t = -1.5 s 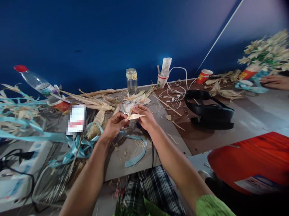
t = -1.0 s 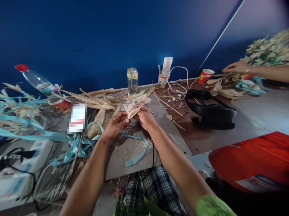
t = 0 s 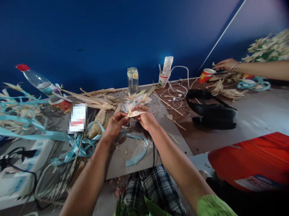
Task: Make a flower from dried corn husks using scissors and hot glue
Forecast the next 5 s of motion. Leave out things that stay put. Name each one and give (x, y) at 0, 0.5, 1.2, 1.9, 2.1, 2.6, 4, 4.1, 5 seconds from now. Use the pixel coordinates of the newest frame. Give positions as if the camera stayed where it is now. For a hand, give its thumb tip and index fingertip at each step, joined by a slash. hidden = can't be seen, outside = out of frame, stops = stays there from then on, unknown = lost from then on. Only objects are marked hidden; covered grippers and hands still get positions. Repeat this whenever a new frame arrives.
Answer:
corn husk flower: (132, 113) (131, 115) (126, 111) (124, 109) (124, 109) (123, 110) (125, 113) stops
blue hot glue gun: hidden hidden (143, 126) (149, 121) (164, 114) (151, 110) (152, 112) stops
left hand: (129, 117)/(127, 117) (128, 118)/(126, 118) (123, 116)/(121, 116) (121, 116)/(120, 116) (121, 116)/(120, 116) (118, 115)/(118, 115) (122, 117)/(120, 117) stops
right hand: (131, 109)/(135, 112) (131, 109)/(133, 113) (142, 120)/(143, 116) (150, 126)/(151, 125) (165, 119)/(158, 116) (155, 111)/(144, 115) (154, 114)/(146, 121) stops

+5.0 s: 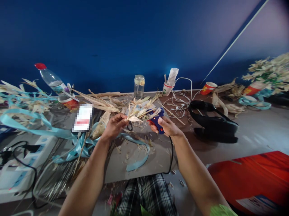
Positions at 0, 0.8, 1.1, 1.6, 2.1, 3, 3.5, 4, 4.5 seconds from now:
corn husk flower: (131, 117) (129, 114) (129, 115) (137, 120) (140, 123) (141, 120) (139, 119) (122, 107) (117, 106)
blue hot glue gun: (158, 119) (156, 111) (154, 117) (157, 118) stops
left hand: (128, 120)/(126, 120) (126, 118)/(124, 116) (126, 119)/(126, 117) (133, 122)/(134, 122) (135, 123)/(136, 124) (138, 123)/(138, 123) (136, 122)/(136, 120) (126, 114)/(122, 114) (119, 112)/(117, 111)
right hand: (159, 120)/(150, 126) (152, 115)/(155, 114) (153, 121)/(157, 117) (145, 118)/(140, 117) (143, 119)/(141, 121) (147, 116)/(144, 120) (148, 115)/(142, 117) (151, 113)/(147, 112) (159, 105)/(156, 104)

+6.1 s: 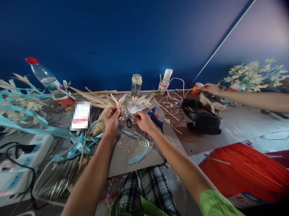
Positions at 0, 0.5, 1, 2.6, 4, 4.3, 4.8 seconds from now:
corn husk flower: (118, 103) (127, 107) (131, 109) (133, 110) (133, 111) (135, 114) (137, 117)
small corn husk petal: (134, 116) (139, 107) (137, 110) (140, 112) (141, 109) hidden hidden
left hand: (121, 110)/(118, 109) (129, 113)/(127, 113) (132, 115)/(130, 114) unknown
right hand: (134, 118)/(133, 120) (138, 113)/(141, 112) (142, 111)/(141, 111) (143, 109)/(140, 112) (144, 108)/(139, 111) (144, 108)/(139, 113) (142, 110)/(138, 116)

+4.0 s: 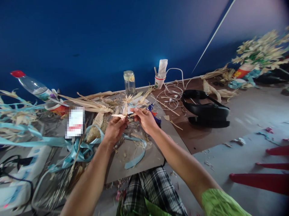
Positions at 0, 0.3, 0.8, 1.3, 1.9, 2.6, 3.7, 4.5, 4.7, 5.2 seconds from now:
corn husk flower: (124, 113) (126, 116) (129, 119) (130, 121) (130, 122) (129, 122) (123, 119) (120, 117) (119, 114) (116, 112)
blue hot glue gun: (154, 115) (154, 115) (154, 115) (154, 115) (154, 115) (154, 115) (148, 114) (162, 106) (159, 112) (150, 118)
left hand: (126, 119)/(125, 118) (129, 120)/(127, 116) (133, 123)/(130, 120) (134, 123)/(133, 124) (133, 123)/(131, 123) (131, 122)/(129, 122) (126, 123)/(123, 121) (123, 122)/(120, 120) (121, 121)/(118, 120) (119, 119)/(115, 117)
right hand: (135, 109)/(131, 112) (134, 109)/(131, 114) (132, 111)/(130, 117) (131, 113)/(128, 116) (132, 113)/(131, 118) (133, 114)/(135, 119) (151, 118)/(152, 113) (156, 112)/(154, 108) (151, 116)/(149, 114) (142, 122)/(140, 120)

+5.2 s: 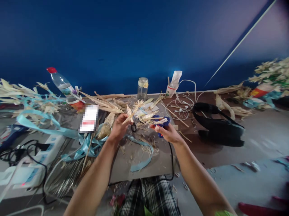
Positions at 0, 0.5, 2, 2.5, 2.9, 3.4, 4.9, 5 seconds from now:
corn husk flower: (130, 114) (131, 116) (129, 115) (130, 115) (134, 117) (136, 119) stops
blue hot glue gun: (162, 124) (160, 124) (161, 124) (162, 118) (163, 120) (165, 124) stops
left hand: (132, 120)/(127, 118) (133, 121)/(128, 119) (132, 119)/(129, 119) (133, 120)/(128, 121) (135, 124)/(132, 122) (137, 124)/(135, 120) (138, 124)/(137, 123) (138, 124)/(137, 123)
right hand: (155, 127)/(151, 125) (152, 128)/(153, 131) (154, 128)/(151, 128) (159, 123)/(164, 122) (149, 116)/(146, 120) (141, 116)/(143, 122) (143, 113)/(140, 121) (141, 115)/(141, 122)

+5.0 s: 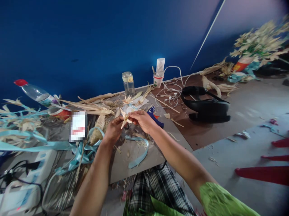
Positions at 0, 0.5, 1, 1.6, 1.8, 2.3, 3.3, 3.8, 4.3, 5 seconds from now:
corn husk flower: (125, 118) (124, 119) (118, 113) (119, 112) (121, 113) (123, 117) (123, 114) (107, 108) (109, 109) (110, 108)
left hand: (128, 122)/(127, 121) (128, 123)/(127, 121) (122, 117)/(121, 117) (121, 117)/(122, 117) (124, 118)/(125, 118) (126, 122)/(125, 119) (123, 120)/(122, 120) (113, 116)/(110, 115) (115, 116)/(111, 116) (115, 116)/(112, 116)
right hand: (128, 113)/(129, 120) (128, 114)/(130, 119) (129, 113)/(129, 116) (126, 117)/(124, 116) (125, 118)/(124, 116) (123, 121)/(124, 120) (126, 118)/(123, 120) (137, 109)/(135, 109) (134, 111)/(134, 114) (138, 119)/(132, 121)

